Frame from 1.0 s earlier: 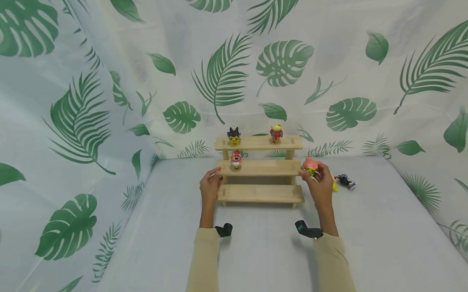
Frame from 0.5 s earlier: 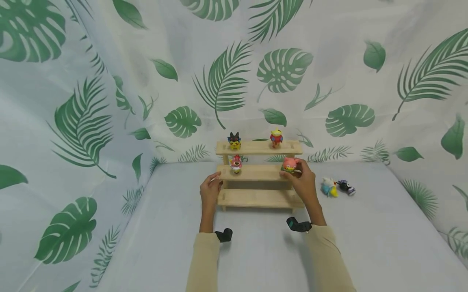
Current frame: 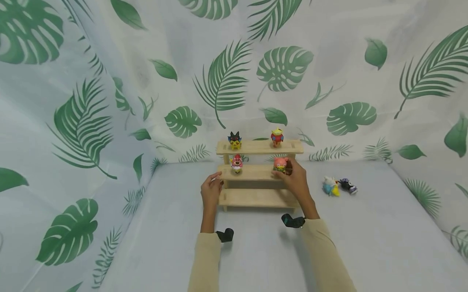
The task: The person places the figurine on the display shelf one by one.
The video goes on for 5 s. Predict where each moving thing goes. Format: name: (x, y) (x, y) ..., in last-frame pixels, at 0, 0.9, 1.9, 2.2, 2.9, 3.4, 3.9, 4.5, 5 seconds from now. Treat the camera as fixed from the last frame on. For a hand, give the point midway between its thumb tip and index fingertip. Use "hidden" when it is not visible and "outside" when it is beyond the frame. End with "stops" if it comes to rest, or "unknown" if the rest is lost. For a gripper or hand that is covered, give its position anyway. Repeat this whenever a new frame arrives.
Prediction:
right hand: (284, 166) (284, 167) (288, 166) (289, 167) (284, 167) (296, 168) (346, 185) (339, 182) (337, 184)

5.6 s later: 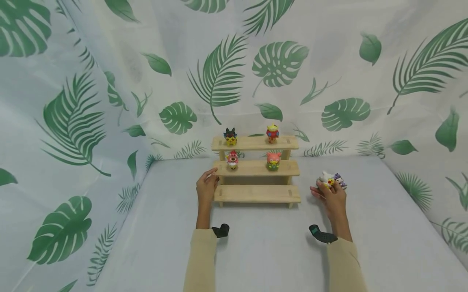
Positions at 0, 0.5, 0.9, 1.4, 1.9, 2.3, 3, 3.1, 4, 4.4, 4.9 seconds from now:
white-hooded yellow figurine: (326, 180) (322, 182) (319, 184) (307, 183) (283, 187) (259, 187) (237, 186) (236, 186) (233, 186) stops
right hand: (327, 179) (326, 181) (323, 183) (312, 182) (288, 187) (266, 188) (245, 187) (244, 187) (241, 186) stops

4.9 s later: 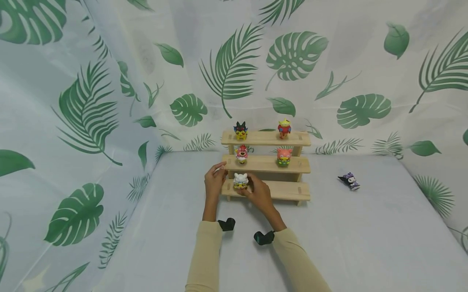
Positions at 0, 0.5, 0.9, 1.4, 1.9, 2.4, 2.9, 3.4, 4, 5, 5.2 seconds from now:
black and purple figurine: (350, 181) (350, 181) (350, 181) (350, 181) (350, 181) (350, 181) (350, 181) (351, 181) (345, 182) (337, 172) (328, 176)
right hand: (249, 182) (249, 182) (249, 182) (250, 183) (269, 186) (338, 178) (363, 181) (356, 178) (355, 182) (339, 173) (331, 176)

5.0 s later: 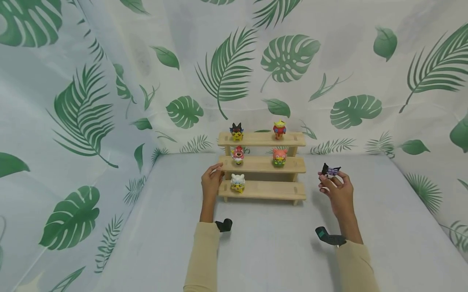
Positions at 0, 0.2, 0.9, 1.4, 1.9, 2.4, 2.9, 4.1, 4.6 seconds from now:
black and purple figurine: (331, 171) (322, 175) (291, 183) (282, 184) stops
right hand: (333, 173) (325, 176) (294, 183) (287, 185) stops

